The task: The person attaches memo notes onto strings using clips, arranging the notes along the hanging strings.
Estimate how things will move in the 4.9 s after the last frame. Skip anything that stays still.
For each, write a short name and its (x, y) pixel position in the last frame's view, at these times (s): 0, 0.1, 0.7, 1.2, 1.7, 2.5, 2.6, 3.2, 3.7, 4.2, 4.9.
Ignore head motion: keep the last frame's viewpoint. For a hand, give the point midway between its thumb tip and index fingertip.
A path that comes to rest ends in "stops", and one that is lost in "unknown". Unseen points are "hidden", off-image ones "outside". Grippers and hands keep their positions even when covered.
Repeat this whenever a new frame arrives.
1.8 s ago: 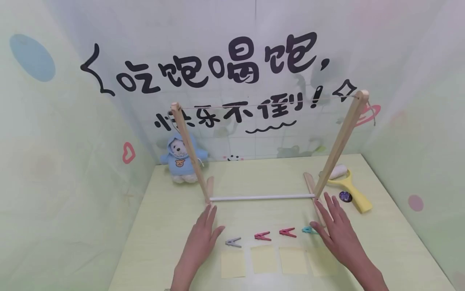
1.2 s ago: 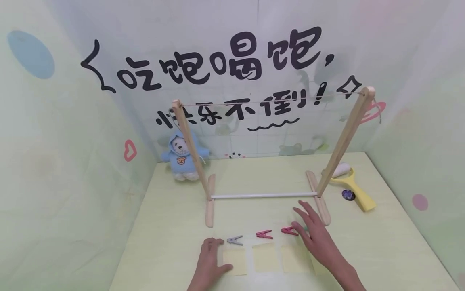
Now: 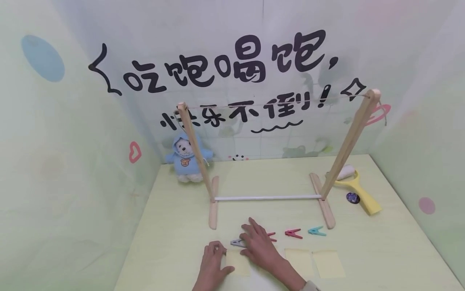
gray clothespin: (238, 242) (238, 242) (239, 242) (241, 233) (248, 232) (266, 191) (264, 186) (252, 128) (251, 94) (241, 97) (235, 104)
yellow memo note: (238, 263) (238, 263) (232, 257) (232, 257) (233, 256) (232, 223) (232, 212) (233, 148) (235, 129) (236, 123) (236, 123)
left hand: (232, 263) (232, 262) (226, 259) (224, 259) (225, 256) (224, 225) (223, 214) (222, 148) (223, 130) (226, 124) (225, 124)
right hand: (242, 248) (243, 248) (244, 247) (246, 236) (249, 232) (268, 194) (267, 188) (253, 128) (254, 88) (242, 91) (234, 100)

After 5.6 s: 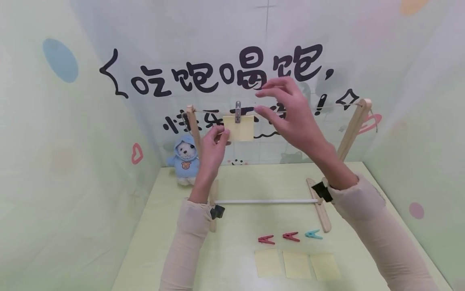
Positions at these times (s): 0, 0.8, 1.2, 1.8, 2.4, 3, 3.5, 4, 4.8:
yellow memo note: (268, 263) (268, 263) (268, 263) (268, 263) (268, 263) (268, 263) (267, 258) (266, 253) (261, 249)
left hand: (230, 130) (239, 132) (244, 152) (258, 238) (261, 258) (259, 262) (258, 260) (256, 256) (251, 251)
right hand: (257, 104) (319, 156) (319, 180) (310, 199) (282, 225) (270, 240) (271, 243) (273, 241) (273, 238)

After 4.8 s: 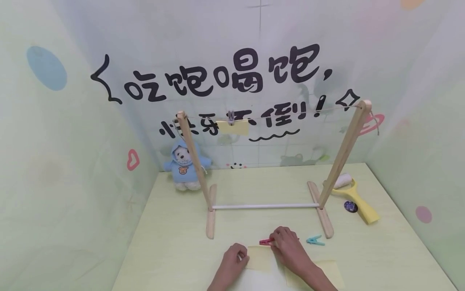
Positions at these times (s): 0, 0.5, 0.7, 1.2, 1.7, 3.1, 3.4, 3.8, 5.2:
red clothespin: (267, 242) (277, 234) (276, 234) (285, 216) (291, 160) (272, 113) (268, 115) stops
yellow memo note: (259, 258) (255, 254) (256, 256) (265, 249) (264, 185) (269, 132) (268, 133) (267, 133) (264, 129)
left hand: (249, 259) (247, 257) (248, 258) (257, 244) (253, 185) (256, 132) (256, 133) (255, 133) (269, 196)
right hand: (272, 245) (275, 233) (276, 234) (286, 215) (296, 157) (273, 104) (268, 109) (267, 108) (331, 192)

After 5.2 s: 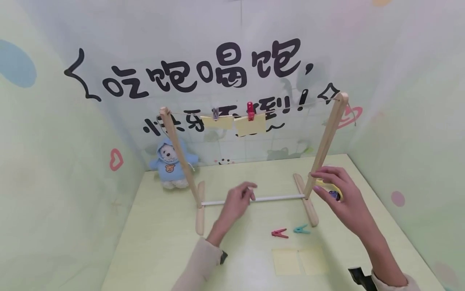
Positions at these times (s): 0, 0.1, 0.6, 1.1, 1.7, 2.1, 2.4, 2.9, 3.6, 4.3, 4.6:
red clothespin: (279, 234) (279, 234) (279, 234) (279, 234) (279, 234) (280, 233) (280, 233) (286, 228) (294, 187) (300, 130) (293, 106)
yellow memo note: (286, 261) (286, 261) (286, 261) (286, 261) (286, 261) (285, 261) (285, 260) (283, 259) (287, 234) (284, 156) (286, 143)
left hand: (256, 191) (263, 211) (280, 256) (278, 262) (277, 264) (277, 264) (276, 262) (274, 260) (278, 235) (274, 160) (276, 144)
right hand: (315, 184) (315, 189) (313, 200) (288, 230) (289, 237) (288, 236) (287, 236) (289, 226) (296, 189) (304, 127) (298, 100)

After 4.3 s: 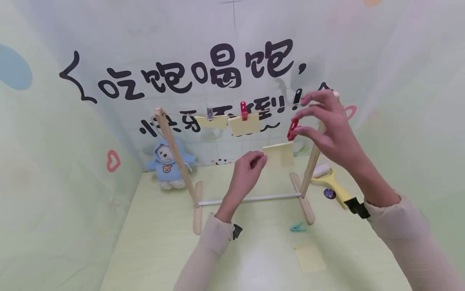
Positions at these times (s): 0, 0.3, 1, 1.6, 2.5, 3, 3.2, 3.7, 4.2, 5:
red clothespin: (293, 129) (286, 106) (280, 103) (275, 109) stops
yellow memo note: (278, 155) (280, 142) (277, 126) (275, 127) (277, 123) (275, 120) stops
yellow memo note: (310, 259) (310, 259) (310, 259) (310, 259) (310, 259) (310, 259) (310, 259) (310, 259) (306, 256) (303, 248)
left hand: (268, 159) (270, 143) (268, 128) (266, 128) (268, 133) (292, 212) (302, 246) (304, 263) (302, 265) (297, 257)
right hand: (296, 126) (289, 99) (282, 93) (275, 102) (310, 172) (315, 201) (313, 207) (300, 225) (301, 229) (303, 222)

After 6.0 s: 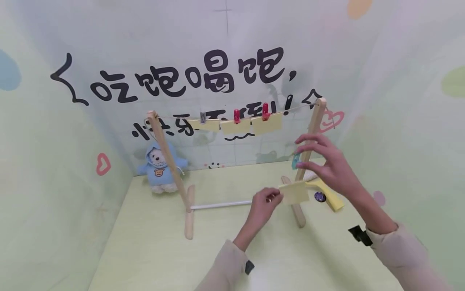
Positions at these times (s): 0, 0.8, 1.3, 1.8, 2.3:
turquoise clothespin: (296, 159) (301, 106) (299, 102) (298, 106) (296, 106)
yellow memo note: (294, 193) (298, 132) (299, 126) stops
left hand: (285, 197) (288, 136) (289, 128) stops
right hand: (298, 162) (303, 100) (301, 96) (299, 100) (297, 100)

